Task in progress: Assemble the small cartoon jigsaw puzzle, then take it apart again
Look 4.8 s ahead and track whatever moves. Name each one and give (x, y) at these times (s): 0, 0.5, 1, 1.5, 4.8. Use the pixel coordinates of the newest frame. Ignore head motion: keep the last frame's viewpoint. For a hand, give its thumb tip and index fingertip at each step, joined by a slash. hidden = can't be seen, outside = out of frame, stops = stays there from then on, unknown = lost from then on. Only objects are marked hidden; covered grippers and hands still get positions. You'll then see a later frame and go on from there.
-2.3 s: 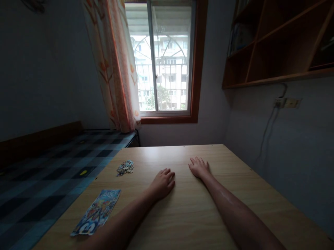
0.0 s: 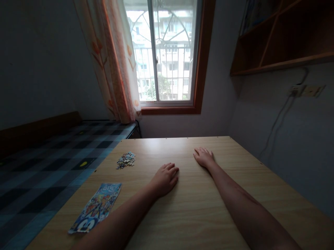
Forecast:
Bluey cartoon picture sheet: (97, 207) (97, 207) (97, 207) (97, 207) (189, 240)
left hand: (177, 178)/(179, 170) (177, 178)/(179, 170) (176, 178)/(179, 170) (177, 178)/(179, 173) (181, 229)/(185, 210)

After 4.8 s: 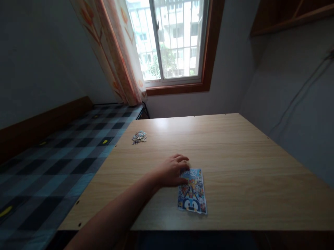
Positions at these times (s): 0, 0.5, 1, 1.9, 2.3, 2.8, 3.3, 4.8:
pile of small jigsaw pieces: (139, 138) (139, 138) (139, 138) (138, 135) (141, 135) (163, 139) (185, 151) (186, 154)
left hand: (186, 185)/(188, 172) (186, 184)/(188, 172) (188, 186)/(187, 173) (144, 137)/(140, 132) (146, 136)/(143, 132) (169, 141)/(165, 135) (188, 146)/(185, 142) (184, 151)/(180, 143)

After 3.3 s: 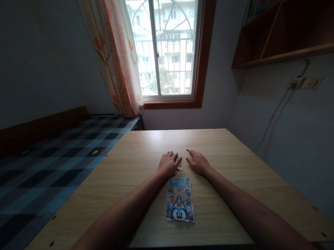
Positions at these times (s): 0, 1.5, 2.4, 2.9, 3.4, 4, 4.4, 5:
left hand: (181, 158)/(178, 154) (176, 163)/(173, 155) (173, 155)/(175, 152) (166, 153)/(166, 155) (162, 151)/(164, 152) (156, 150)/(158, 150) (158, 152)/(159, 152) (167, 158)/(170, 159)
right hand: (188, 158)/(186, 150) (183, 153)/(180, 151) (181, 154)/(178, 151) (184, 154)/(180, 150) (184, 153)/(180, 152) (184, 154)/(180, 153) (185, 155)/(181, 154) (180, 169)/(178, 166)

